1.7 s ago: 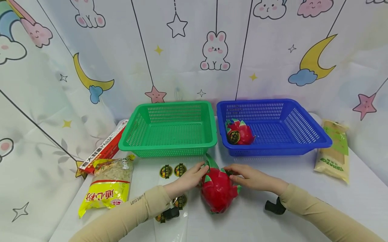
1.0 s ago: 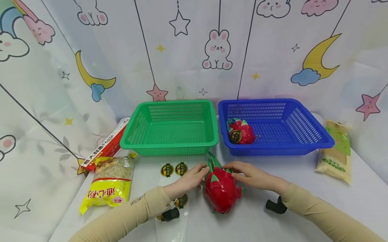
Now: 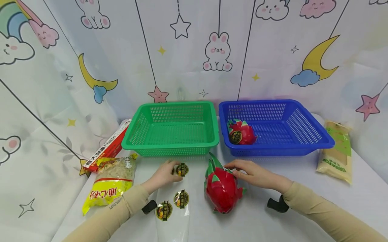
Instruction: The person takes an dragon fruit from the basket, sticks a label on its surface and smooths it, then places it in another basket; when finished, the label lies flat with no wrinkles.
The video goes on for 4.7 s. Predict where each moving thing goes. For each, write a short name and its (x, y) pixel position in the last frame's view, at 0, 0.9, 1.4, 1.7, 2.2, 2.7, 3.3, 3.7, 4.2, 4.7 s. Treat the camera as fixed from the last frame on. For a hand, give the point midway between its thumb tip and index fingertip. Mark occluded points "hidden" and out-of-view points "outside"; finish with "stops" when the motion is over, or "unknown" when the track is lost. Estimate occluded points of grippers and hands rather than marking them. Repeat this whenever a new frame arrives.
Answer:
white sticker backing sheet: (173, 202) (176, 194) (172, 196) (175, 199) (181, 197) (182, 182) (193, 184) (194, 183) (191, 179) (190, 178)
round black and gold label: (181, 199) (183, 190) (180, 198) (182, 201) (189, 199) (192, 182) (205, 180) (205, 177) (203, 173) (202, 173)
left hand: (182, 172) (170, 173) (168, 172) (176, 185) (180, 185) (183, 168) (193, 163) (196, 162) (191, 157) (189, 157)
right hand: (230, 171) (229, 171) (228, 172) (228, 172) (227, 171) (218, 169) (206, 176) (205, 174) (204, 170) (203, 171)

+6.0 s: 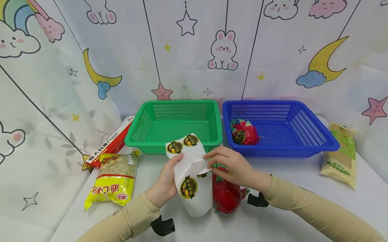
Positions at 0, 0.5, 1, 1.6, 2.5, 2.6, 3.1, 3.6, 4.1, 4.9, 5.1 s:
white sticker backing sheet: (192, 176) (189, 175) (185, 174) (187, 179) (183, 191) (183, 194) (178, 195) (174, 195) (173, 197) stops
round black and gold label: (204, 171) (205, 172) (204, 173) (208, 172) (210, 172) (211, 172) (212, 171) (212, 171) (213, 170) (216, 170) (217, 170)
left hand: (187, 153) (183, 152) (180, 153) (176, 158) (177, 172) (177, 174) (173, 176) (169, 174) (164, 171) stops
right hand: (211, 170) (212, 172) (213, 173) (216, 172) (216, 172) (217, 171) (219, 171) (220, 170) (221, 170) (224, 170) (226, 169)

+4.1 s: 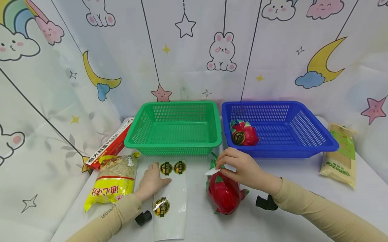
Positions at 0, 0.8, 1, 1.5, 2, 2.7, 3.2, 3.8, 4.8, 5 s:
red dragon fruit: (225, 192) (225, 192) (225, 192) (225, 192) (225, 192) (225, 192) (224, 192) (218, 190) (215, 189) (214, 189)
round black and gold label: (212, 171) (215, 171) (216, 171) (218, 170) (218, 170) (221, 172) (223, 173) (225, 181) (223, 192) (224, 192)
left hand: (164, 173) (165, 173) (164, 172) (175, 169) (203, 175) (223, 177) (218, 177) (210, 176) (207, 175) (203, 175)
right hand: (220, 171) (223, 170) (225, 170) (226, 170) (225, 170) (229, 173) (232, 174) (231, 178) (230, 190) (230, 188)

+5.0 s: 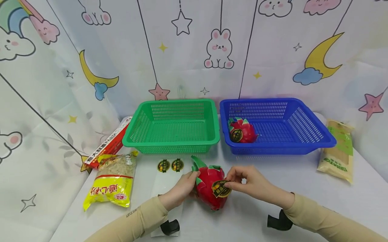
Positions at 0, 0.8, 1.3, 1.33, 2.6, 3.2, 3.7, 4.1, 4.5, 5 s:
round black and gold label: (221, 189) (216, 189) (216, 188) (216, 188) (214, 189) stops
left hand: (202, 173) (200, 166) (206, 174) (206, 175) (204, 176) (204, 174) (204, 175) (202, 175) (205, 180) (205, 181)
right hand: (228, 186) (222, 188) (220, 183) (220, 182) (217, 174) (213, 175) (212, 174) (214, 181) (215, 180) (218, 173)

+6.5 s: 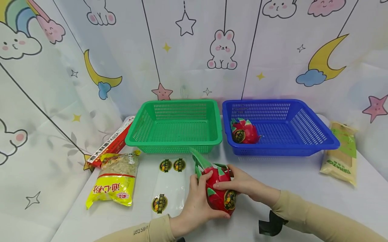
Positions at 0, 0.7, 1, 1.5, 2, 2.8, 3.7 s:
red dragon fruit: (219, 189) (227, 169) (234, 160) (253, 138) (265, 126) (272, 119) (276, 124)
round black and gold label: (230, 200) (241, 188) (247, 180) (264, 158) (272, 144) (275, 130) (278, 129)
left hand: (223, 193) (216, 170) (216, 159) (233, 158) (242, 152) (244, 148) (244, 148)
right hand: (220, 178) (231, 162) (235, 155) (256, 133) (269, 119) (275, 109) (273, 116)

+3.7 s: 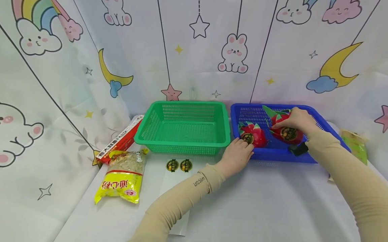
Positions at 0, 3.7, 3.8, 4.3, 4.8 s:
red dragon fruit: (286, 128) hidden (287, 138) stops
round black and gold label: (289, 134) hidden (294, 142) hidden hidden

